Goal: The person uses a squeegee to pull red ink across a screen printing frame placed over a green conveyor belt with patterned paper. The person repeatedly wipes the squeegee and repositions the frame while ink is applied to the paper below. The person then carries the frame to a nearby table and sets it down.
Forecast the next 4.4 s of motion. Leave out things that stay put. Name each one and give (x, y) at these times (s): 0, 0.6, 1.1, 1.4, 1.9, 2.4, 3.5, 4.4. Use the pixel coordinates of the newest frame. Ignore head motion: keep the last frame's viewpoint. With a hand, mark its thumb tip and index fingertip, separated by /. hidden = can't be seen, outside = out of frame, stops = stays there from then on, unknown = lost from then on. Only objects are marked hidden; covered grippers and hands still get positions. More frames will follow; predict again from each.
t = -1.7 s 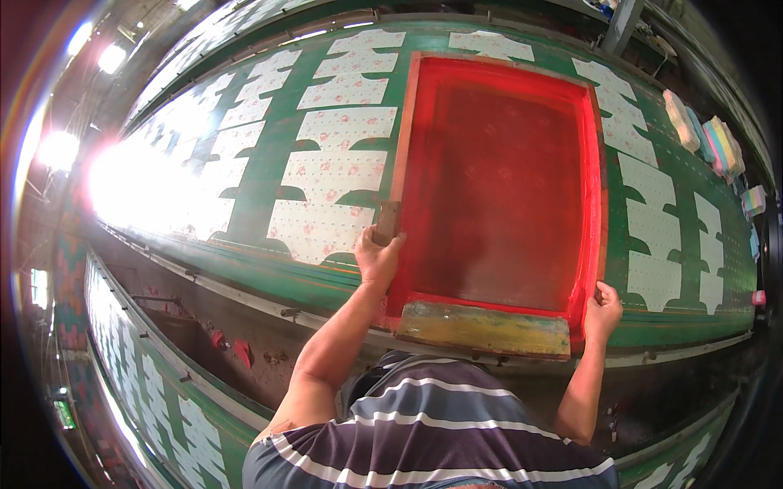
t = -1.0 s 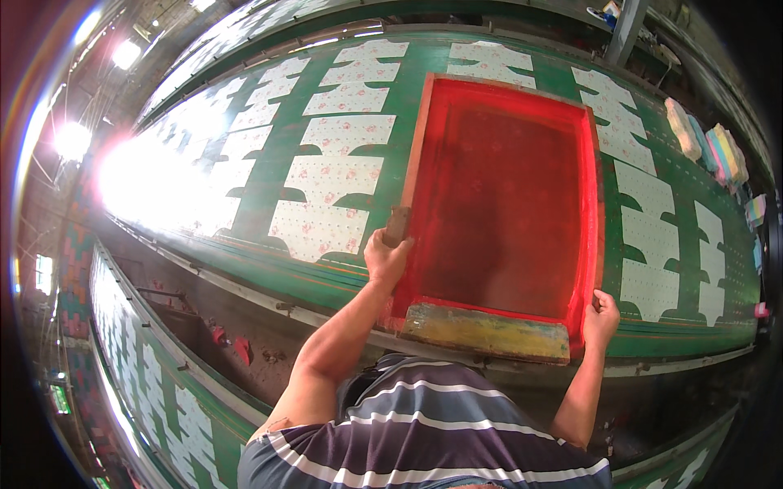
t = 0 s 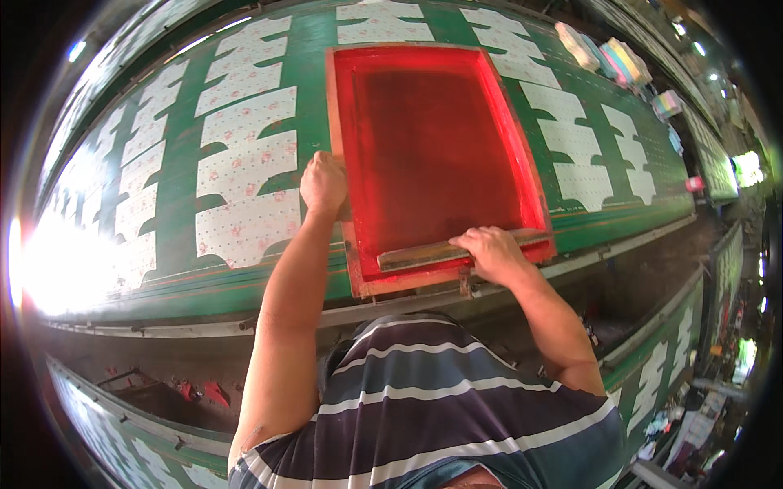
red screen printing frame: (433, 159) (430, 166) (423, 161) (427, 160) (425, 151) (427, 159) (433, 156) (449, 157)
wooden squeegee: (460, 249) (462, 260) (443, 160) (428, 97) (420, 60) (426, 86) (455, 254) (598, 231)
left hand: (331, 160)/(328, 160) (330, 160)/(331, 154) (321, 171)/(323, 162) (314, 179)/(316, 169) (311, 181)/(314, 174) (312, 177)/(315, 169) (321, 154)/(314, 163) (321, 204)/(308, 209)
right hand: (476, 253)/(456, 242) (473, 263)/(455, 247) (451, 155)/(433, 148) (429, 91)/(416, 89) (424, 54)/(406, 51) (435, 82)/(420, 83) (444, 288)/(445, 252) (541, 236)/(547, 218)

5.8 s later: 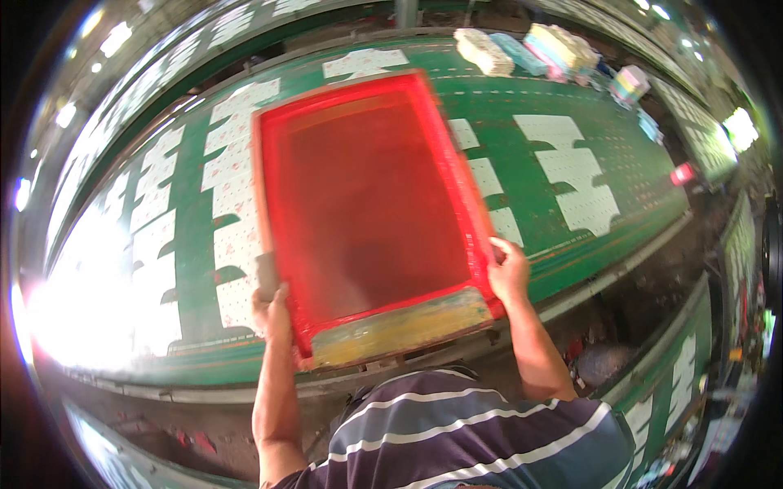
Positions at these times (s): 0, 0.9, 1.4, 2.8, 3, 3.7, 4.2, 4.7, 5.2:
red screen printing frame: (367, 215) (438, 201) (439, 208) (440, 221) (444, 217) (435, 207) (434, 203) (437, 211) (442, 216)
wooden squeegee: (396, 330) (396, 330) (396, 330) (479, 308) (468, 262) (418, 130) (414, 112) (425, 134) (466, 241)
left hand: (283, 285)/(273, 287) (367, 274)/(349, 278) (357, 268)/(348, 277) (344, 235)/(340, 235) (341, 230)/(336, 230) (336, 245)/(329, 242) (335, 248)/(331, 243) (334, 245)/(329, 243) (335, 229)/(332, 231)
right hand: (493, 259)/(492, 239) (548, 251)/(548, 232) (523, 286)/(517, 264) (492, 313)/(472, 302) (475, 264)/(458, 255) (419, 128)/(405, 126) (421, 108)/(401, 106) (433, 132)/(418, 134) (475, 243)/(458, 243)

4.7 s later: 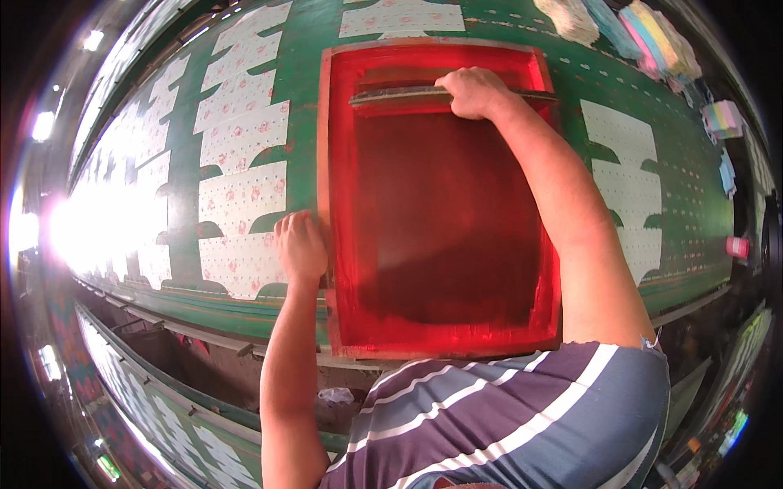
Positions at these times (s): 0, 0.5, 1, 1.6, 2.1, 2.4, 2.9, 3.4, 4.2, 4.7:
red screen printing frame: (443, 198) (446, 206) (448, 200) (460, 220) (453, 205) (451, 207) (464, 206) (563, 190) (623, 198) (621, 205)
wooden squeegee: (453, 94) (461, 252) (457, 325) (454, 337) stops
left hand: (308, 221)/(307, 213) (314, 200)/(315, 198) (315, 206)/(314, 206) (329, 246)/(307, 245) (324, 246)/(302, 248) (331, 255)/(313, 251) (328, 252)/(318, 253) (429, 233)/(413, 232) (555, 252)/(534, 249) (549, 248)/(526, 247)
right hand: (461, 97)/(442, 93) (469, 260)/(449, 252) (437, 342)/(443, 321) (519, 336)/(524, 321) (547, 287)/(560, 269) (546, 279)/(564, 253) (562, 286)/(573, 265) (627, 269)/(637, 249) (660, 264)/(666, 249) (660, 268)/(667, 250)

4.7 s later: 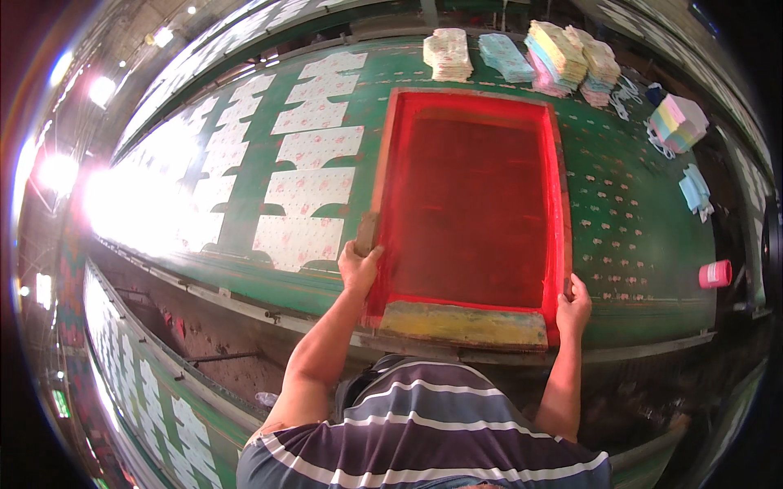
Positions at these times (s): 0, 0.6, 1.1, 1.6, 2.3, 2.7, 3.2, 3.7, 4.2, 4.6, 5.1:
red screen printing frame: (471, 213) (470, 215) (460, 225) (464, 217) (468, 212) (472, 209) (468, 202) (465, 202) (465, 210) (463, 215) (465, 218)
wooden squeegee: (462, 325) (471, 314) (481, 321) (482, 301) (485, 147) (482, 138) (479, 109) (468, 105) (469, 198) (469, 304) (465, 315)
left hand: (379, 248)/(363, 247) (380, 239)/(362, 228) (382, 235)/(367, 224) (376, 240)/(364, 228) (358, 253)/(358, 247) (357, 257)/(357, 251) (358, 255)/(358, 249) (359, 255)/(360, 250) (357, 244)/(360, 238) (352, 239)/(365, 232) (362, 235)/(367, 227)
right hand: (562, 295)/(572, 274) (479, 328)/(466, 311) (482, 326)/(465, 313) (476, 303)/(463, 289) (484, 144)/(468, 138) (480, 135)/(465, 129) (480, 106)/(464, 100) (466, 107)/(452, 104) (468, 199)/(452, 195) (465, 307)/(451, 299) (468, 319)/(454, 307)

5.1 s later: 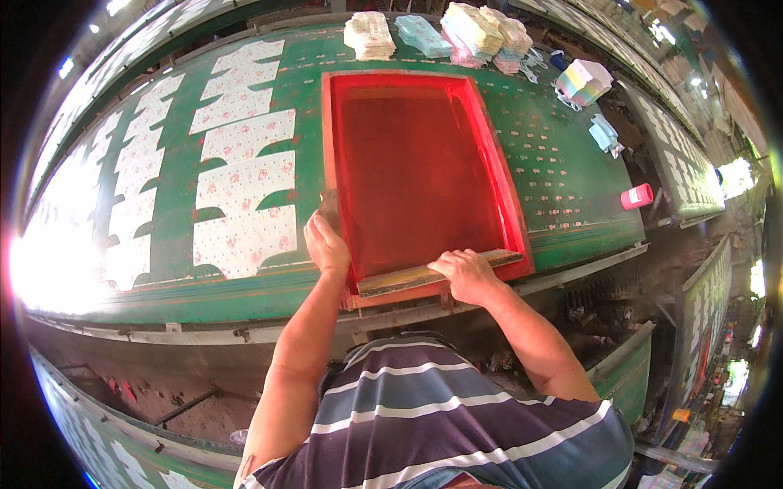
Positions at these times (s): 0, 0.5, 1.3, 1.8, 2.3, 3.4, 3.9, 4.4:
wooden squeegee: (440, 271) (439, 234) (410, 94) (413, 123) (443, 194) (426, 285) stops
left hand: (318, 216)/(316, 211) (316, 224)/(312, 219) (318, 238)/(309, 237) (310, 234)/(304, 234) (319, 219)/(308, 215) (324, 216)/(297, 219) (322, 220)/(300, 229) (319, 224)/(307, 237)
right hand: (448, 273)/(430, 265) (454, 228)/(438, 224) (416, 84)/(408, 82) (420, 116)/(421, 116) (449, 195)/(449, 191) (512, 252)/(516, 238) (515, 255)/(514, 251) (532, 247)/(524, 255)

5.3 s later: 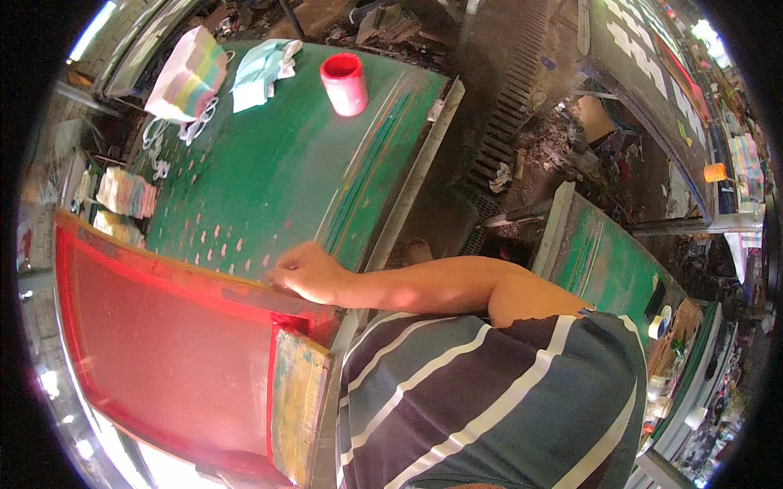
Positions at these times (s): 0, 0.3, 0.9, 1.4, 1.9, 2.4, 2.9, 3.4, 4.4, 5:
red screen printing frame: (190, 367) (177, 334) (187, 232) outside outside outside outside (682, 77) (718, 273) (726, 321)
left hand: (208, 440)/(213, 438) (205, 421)/(208, 421) (206, 352)/(206, 355) (308, 57)/(293, 67) outside outside outside outside (713, 219)/(712, 219) (732, 275)/(730, 271)
right hand: (267, 275)/(283, 292) (280, 229)/(293, 248) (327, 133)/(335, 152) outside/(472, 6) outside/(537, 1) outside (600, 28)/(592, 27) (676, 161)/(672, 154) (682, 334)/(678, 339) (685, 378)/(677, 383)

